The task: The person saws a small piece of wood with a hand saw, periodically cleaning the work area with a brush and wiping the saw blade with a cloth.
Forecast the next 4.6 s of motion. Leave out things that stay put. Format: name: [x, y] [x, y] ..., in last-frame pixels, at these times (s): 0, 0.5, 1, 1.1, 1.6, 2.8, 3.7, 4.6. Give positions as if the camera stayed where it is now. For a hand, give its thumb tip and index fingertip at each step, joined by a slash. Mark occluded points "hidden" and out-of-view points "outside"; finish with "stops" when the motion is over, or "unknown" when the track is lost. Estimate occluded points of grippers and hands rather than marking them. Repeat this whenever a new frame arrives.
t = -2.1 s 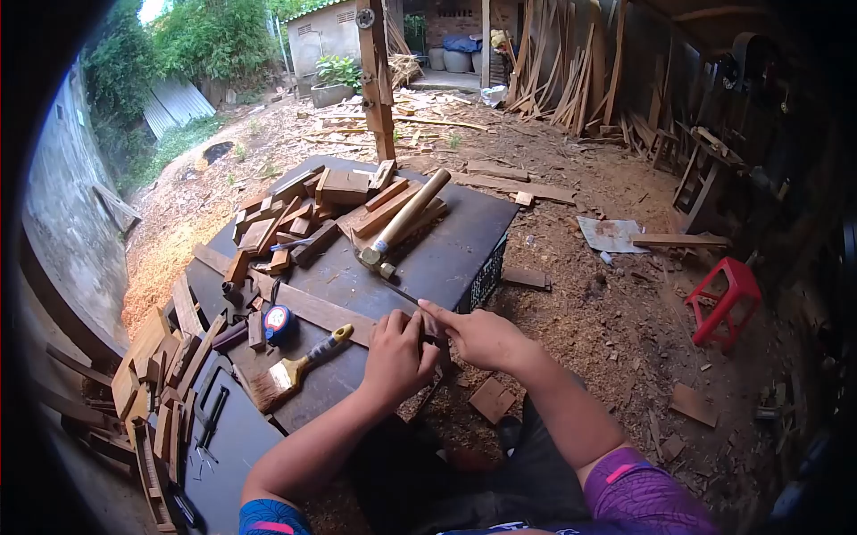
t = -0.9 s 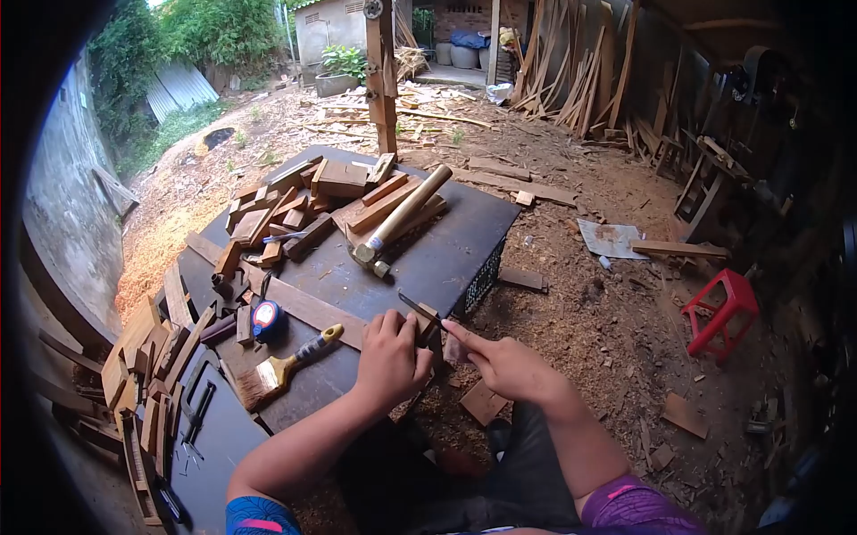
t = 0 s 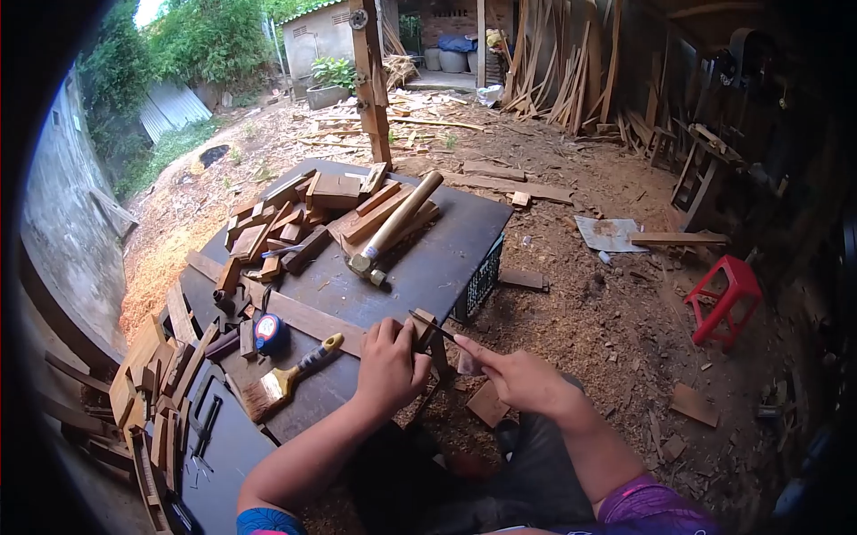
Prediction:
thin metal saw blade: [433, 325] [425, 321] [413, 313] [398, 305] [403, 310] [524, 374] [533, 368] [532, 363]
pale cloth rag: [469, 362] [460, 358] [446, 349] [432, 338] [439, 343] [556, 401] [555, 393] [558, 393]
paintbrush with yellow and black handle: [289, 376] [289, 376] [289, 376] [289, 376] [289, 376] [309, 358] [424, 281] [455, 368]
left hand: [418, 358]/[407, 324] [419, 356]/[407, 323] [418, 354]/[407, 321] [417, 355]/[407, 321] [419, 352]/[407, 329] [319, 364]/[306, 338] [455, 291]/[439, 281] [469, 355]/[476, 346]
right hand: [484, 368]/[454, 334] [475, 364]/[447, 329] [467, 355]/[440, 322] [454, 348]/[428, 318] [463, 354]/[436, 320] [562, 408]/[562, 371] [561, 401]/[559, 386] [561, 402]/[567, 389]

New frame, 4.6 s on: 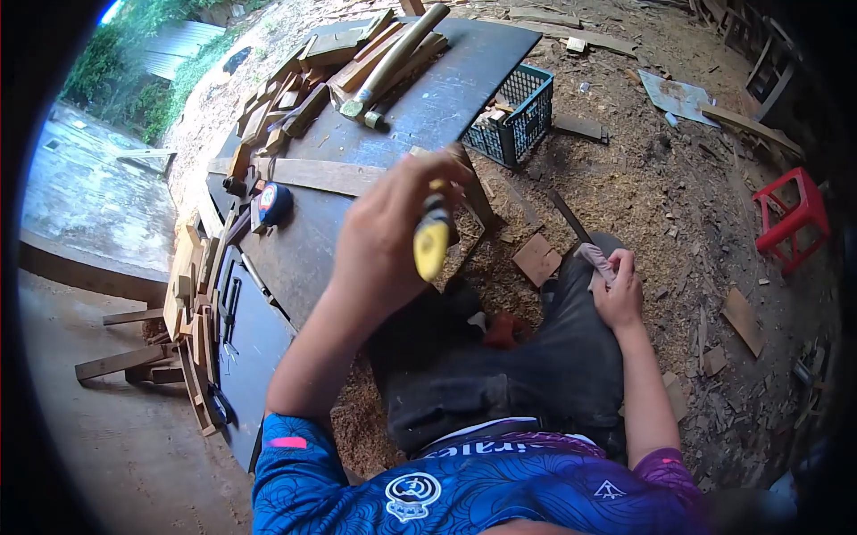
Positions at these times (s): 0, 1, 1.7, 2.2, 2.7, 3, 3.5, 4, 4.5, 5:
thin metal saw blade: [570, 218] [392, 149] [392, 151] [400, 149] [396, 150] [410, 153] [405, 150] [385, 145] [405, 154] [406, 156]
pale cloth rag: [599, 261] [442, 180] [444, 184] [451, 190] [445, 185] [462, 192] [458, 185] [427, 176] [456, 193] [450, 189]
paintbrush with yellow and black handle: [435, 214] [325, 183] [329, 179] [329, 177] [334, 174] [333, 178] [333, 177] [333, 176] [310, 198] [301, 210]
left hand: [443, 195]/[449, 183] [359, 156]/[336, 128] [357, 153]/[349, 139] [357, 152]/[350, 141] [358, 151]/[352, 140] [358, 152]/[351, 140] [357, 151]/[351, 145] [359, 148]/[350, 136] [355, 151]/[349, 148] [354, 152]/[349, 149]
right hand: [601, 272]/[609, 257] [464, 175]/[428, 152] [461, 181]/[424, 149] [464, 183]/[432, 154] [460, 184]/[433, 155] [468, 183]/[440, 158] [472, 181]/[441, 153] [452, 175]/[424, 148] [470, 192]/[435, 158] [458, 187]/[427, 158]

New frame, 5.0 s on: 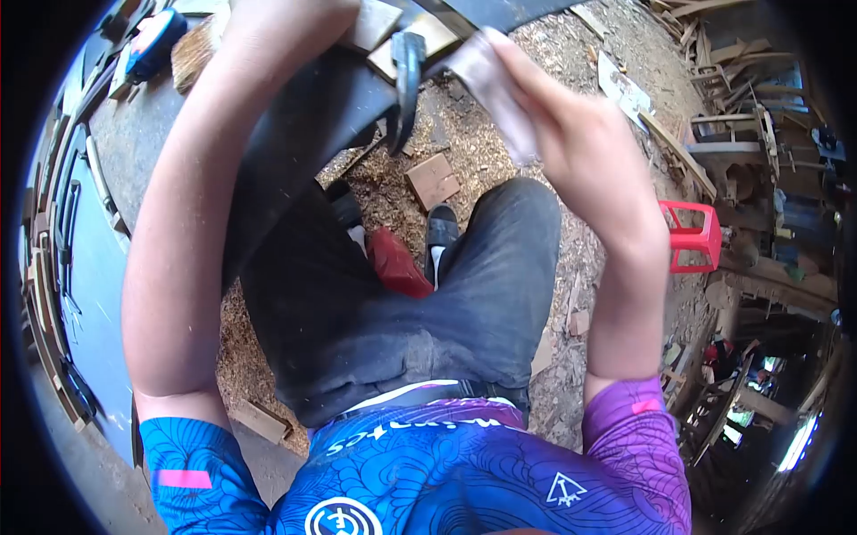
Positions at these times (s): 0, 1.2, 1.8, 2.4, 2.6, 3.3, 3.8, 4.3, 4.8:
thin metal saw blade: [449, 16] [455, 29] outside [520, 189] [524, 186] [544, 189] [536, 187] [535, 187] [544, 199]
pale cloth rag: [494, 94] [494, 121] [460, 72] [525, 246] [527, 243] [540, 244] [532, 243] [532, 243] [541, 252]
paintbrush with yellow and black handle: [202, 49] [202, 48] outside outside outside [604, 237] [565, 58] [570, 91] outside
left hand: outside outside outside outside [625, 13]/outside [619, 235]/[653, 226] [591, 86]/[634, 67] [617, 111]/[653, 76] outside
right hand: [507, 96]/[483, 35] [515, 134]/[492, 70] [484, 89]/[463, 29] [536, 264]/[540, 224] [535, 259]/[544, 219] [543, 253]/[558, 220] [538, 251]/[550, 217] [537, 251]/[547, 217] [545, 261]/[565, 226]

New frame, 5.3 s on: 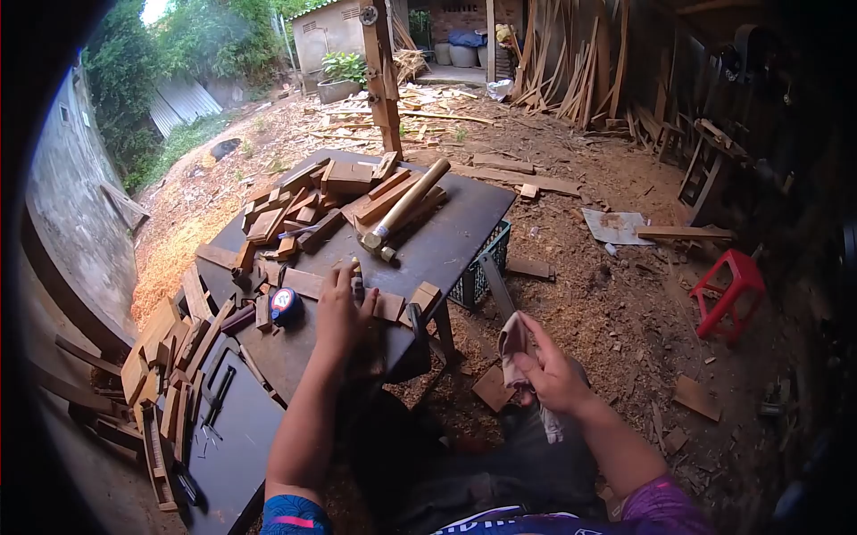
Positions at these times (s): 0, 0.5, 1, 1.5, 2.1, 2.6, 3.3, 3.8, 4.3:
thin metal saw blade: [498, 288] [430, 291] [437, 295] [423, 288] [402, 277] [413, 280] [405, 278] stops
pale cloth rag: [514, 350] [460, 316] [469, 322] [455, 317] [429, 302] [444, 314] [434, 305] [427, 299] [425, 302]
paintbrush with yellow and black handle: [359, 301] [354, 282] stops
left hand: [370, 289]/[353, 268] [405, 305]/[404, 300] [407, 306]/[404, 301] [408, 304]/[405, 300] [404, 303]/[405, 298] [403, 302]/[403, 298] [399, 303]/[405, 296] [397, 313]/[413, 295] [399, 314]/[411, 301]
right hand: [518, 359]/[516, 323] [488, 328]/[457, 296] [485, 327]/[459, 300] [472, 316]/[441, 292] [455, 310]/[428, 284] [468, 321]/[440, 292] [462, 314]/[434, 286] [455, 310]/[427, 283] [459, 317]/[432, 284]

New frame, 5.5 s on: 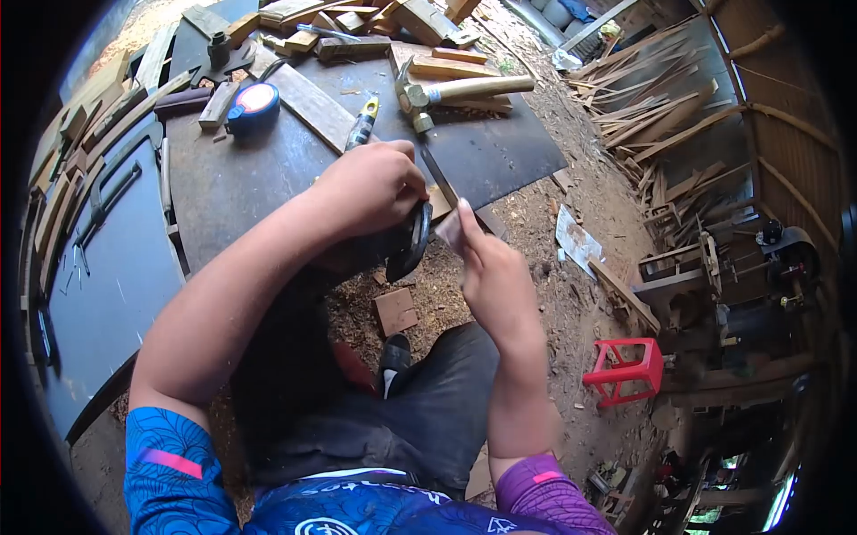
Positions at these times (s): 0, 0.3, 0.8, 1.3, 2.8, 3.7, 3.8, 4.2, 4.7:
thin metal saw blade: [439, 177] [460, 213] [461, 216] [447, 188] [456, 200] [444, 177] [438, 164] [444, 177] [445, 180]
pale cloth rag: [451, 231] [474, 275] [473, 274] [456, 246] [460, 253] [451, 233] [442, 216] [445, 218] [445, 224]
left hand: [411, 199]/[418, 197] [408, 199]/[415, 199] [410, 195]/[417, 193] [410, 196]/[420, 193] [394, 189]/[418, 190] stops
right hand: [477, 260]/[467, 208] [481, 289]/[482, 233] [486, 283]/[479, 231] [472, 265]/[469, 215] [479, 277]/[474, 236] [468, 257]/[465, 210] [461, 246]/[458, 198] [462, 240]/[459, 196] [465, 255]/[463, 209]

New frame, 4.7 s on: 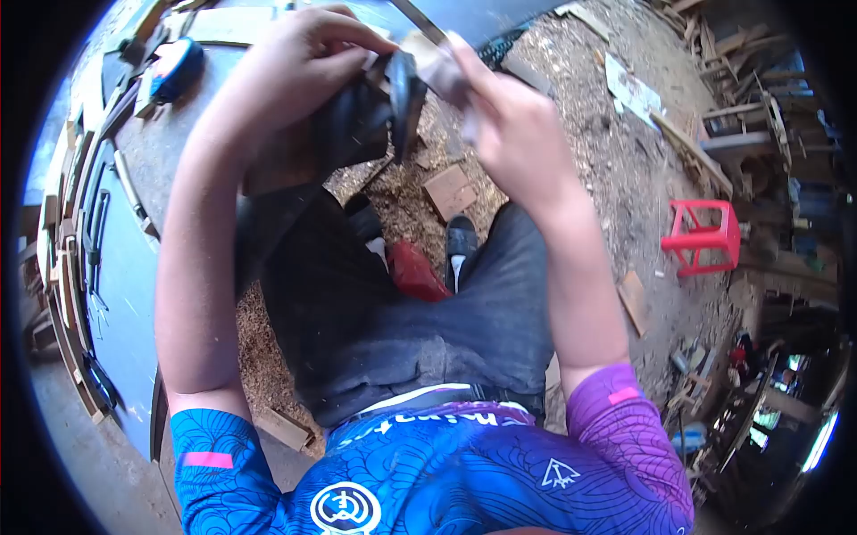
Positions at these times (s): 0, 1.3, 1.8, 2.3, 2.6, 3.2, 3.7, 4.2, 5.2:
thin metal saw blade: [419, 20] [407, 18] [428, 30] [451, 52] [392, 6] [441, 46] [445, 48] [427, 31] [400, 10]
pale cloth rag: [442, 74] [451, 81] [471, 103] [486, 120] [420, 53] [475, 112] [477, 118] [461, 95] [428, 66]
left hand: [358, 55]/[386, 48] [369, 61]/[385, 60] [368, 62]/[388, 55] [367, 61]/[396, 50] [363, 64]/[393, 53] [360, 67]/[391, 53] [361, 61]/[388, 51] [366, 63]/[392, 51] [369, 69]/[401, 54]
right hand: [484, 106]/[458, 47] [496, 99]/[458, 36] [493, 113]/[467, 50] [510, 153]/[499, 84] [470, 87]/[452, 33] [496, 142]/[476, 71] [503, 144]/[486, 71] [497, 130]/[469, 52] [478, 111]/[450, 33]

